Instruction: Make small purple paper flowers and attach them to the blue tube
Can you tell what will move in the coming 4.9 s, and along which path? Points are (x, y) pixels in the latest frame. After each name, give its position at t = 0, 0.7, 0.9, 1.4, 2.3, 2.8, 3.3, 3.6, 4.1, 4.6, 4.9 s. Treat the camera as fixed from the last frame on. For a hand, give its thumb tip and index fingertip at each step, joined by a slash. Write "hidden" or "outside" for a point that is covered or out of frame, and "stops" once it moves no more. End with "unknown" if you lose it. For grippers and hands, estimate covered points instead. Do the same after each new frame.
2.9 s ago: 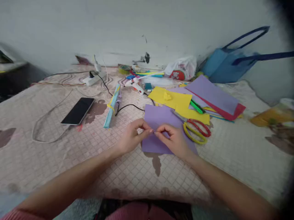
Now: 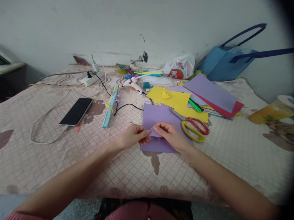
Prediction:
left hand: (153, 131)/(150, 140) (150, 128)/(146, 134) (151, 130)/(147, 132) (152, 131)/(149, 135) (150, 128)/(148, 131) (151, 129)/(149, 129) (151, 129)/(150, 127) (151, 129)/(150, 127) (151, 129)/(150, 127) (150, 129)/(148, 129) (150, 130)/(148, 129)
right hand: (154, 128)/(156, 133) (153, 131)/(157, 139) (155, 128)/(157, 137) (154, 134)/(157, 137) (150, 134)/(152, 133) (153, 129)/(154, 130) (155, 129)/(155, 128) (155, 130)/(156, 128) (157, 130)/(156, 132) (157, 131)/(155, 133) (155, 131)/(154, 130)

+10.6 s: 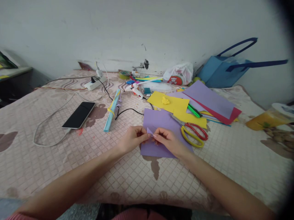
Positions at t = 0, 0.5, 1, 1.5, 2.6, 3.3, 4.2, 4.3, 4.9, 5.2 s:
small folded purple paper piece: (150, 133) (150, 135) (151, 134) (152, 134) (157, 128) (152, 122) (146, 112) (145, 112) (147, 114) (148, 115)
scissors with red and yellow handles: (189, 130) (189, 130) (189, 130) (189, 130) (188, 130) (186, 130) (165, 139) stops
left hand: (152, 135)/(147, 138) (152, 134)/(147, 138) (153, 136)/(149, 137) (153, 135)/(150, 135) (162, 128)/(157, 130) (155, 123)/(153, 126) (150, 112)/(148, 115) (151, 112)/(148, 116) (154, 114)/(151, 117) (154, 114)/(152, 118)
right hand: (154, 133)/(156, 139) (153, 135)/(155, 142) (153, 138)/(155, 139) (153, 142)/(155, 137) (187, 135)/(194, 131) (180, 142)/(179, 132) (157, 145)/(162, 144) stops

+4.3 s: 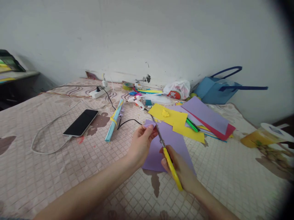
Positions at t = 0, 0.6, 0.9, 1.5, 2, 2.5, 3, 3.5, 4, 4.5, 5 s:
small folded purple paper piece: (150, 125) (152, 127) (152, 128) (152, 128) (152, 128) (152, 128) stops
scissors with red and yellow handles: (166, 152) (165, 153) (165, 153) (165, 153) (166, 154) (166, 154) (166, 154) (169, 156) (170, 157) (173, 157) (174, 158)
left hand: (155, 125)/(152, 128) (158, 127)/(155, 130) (158, 128)/(155, 131) (158, 128)/(156, 131) (158, 129)/(155, 132) (159, 128)/(155, 131) (159, 129)/(155, 132) (160, 129)/(158, 131) stops

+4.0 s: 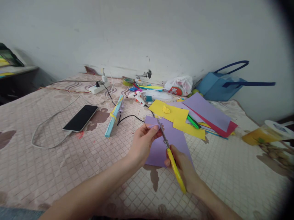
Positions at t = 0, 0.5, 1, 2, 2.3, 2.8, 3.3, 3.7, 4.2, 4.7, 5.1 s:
small folded purple paper piece: (154, 125) (154, 124) (154, 125) (154, 130) (153, 130) (152, 133) (153, 133) (153, 130) (151, 134) (156, 138) (157, 141)
scissors with red and yellow handles: (170, 153) (172, 154) (174, 154) (175, 156) (174, 156) (173, 160) (181, 160) (190, 151) (203, 149) stops
left hand: (160, 126)/(158, 128) (160, 126)/(158, 129) (159, 126)/(157, 129) (157, 130)/(155, 131) (156, 131)/(154, 133) (156, 134)/(155, 135) (157, 135)/(154, 134) (156, 132)/(153, 133) (153, 136)/(151, 137) (159, 142)/(152, 137) (161, 145)/(155, 139)
right hand: (163, 158)/(168, 159) (166, 155)/(168, 159) (167, 160)/(171, 160) (169, 160)/(177, 166) (167, 161)/(176, 167) (165, 163)/(171, 172) (180, 161)/(173, 167) (183, 153)/(187, 150) (199, 144)/(200, 143) (158, 134)/(159, 139) (157, 138)/(159, 141)

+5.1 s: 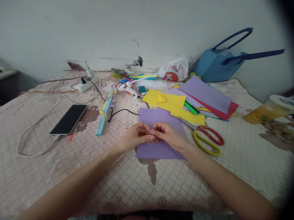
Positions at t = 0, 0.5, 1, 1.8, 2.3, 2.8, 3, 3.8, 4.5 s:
small folded purple paper piece: (151, 134) (149, 132) (149, 135) (150, 135) (151, 138) (151, 140) (149, 139) stops
left hand: (155, 138)/(149, 132) (150, 130)/(150, 131) (150, 132)/(151, 133) (151, 138)/(149, 138) (149, 128)/(150, 136) (152, 135)/(150, 139) (151, 134)/(146, 137) (152, 135)/(147, 138) (150, 134)/(145, 137)
right hand: (150, 131)/(154, 134) (152, 129)/(155, 133) (150, 135)/(153, 138) (150, 134)/(152, 137) (150, 135)/(156, 139) (150, 136)/(154, 140) (150, 135)/(153, 139) (149, 138)/(155, 141) (152, 132)/(153, 140)

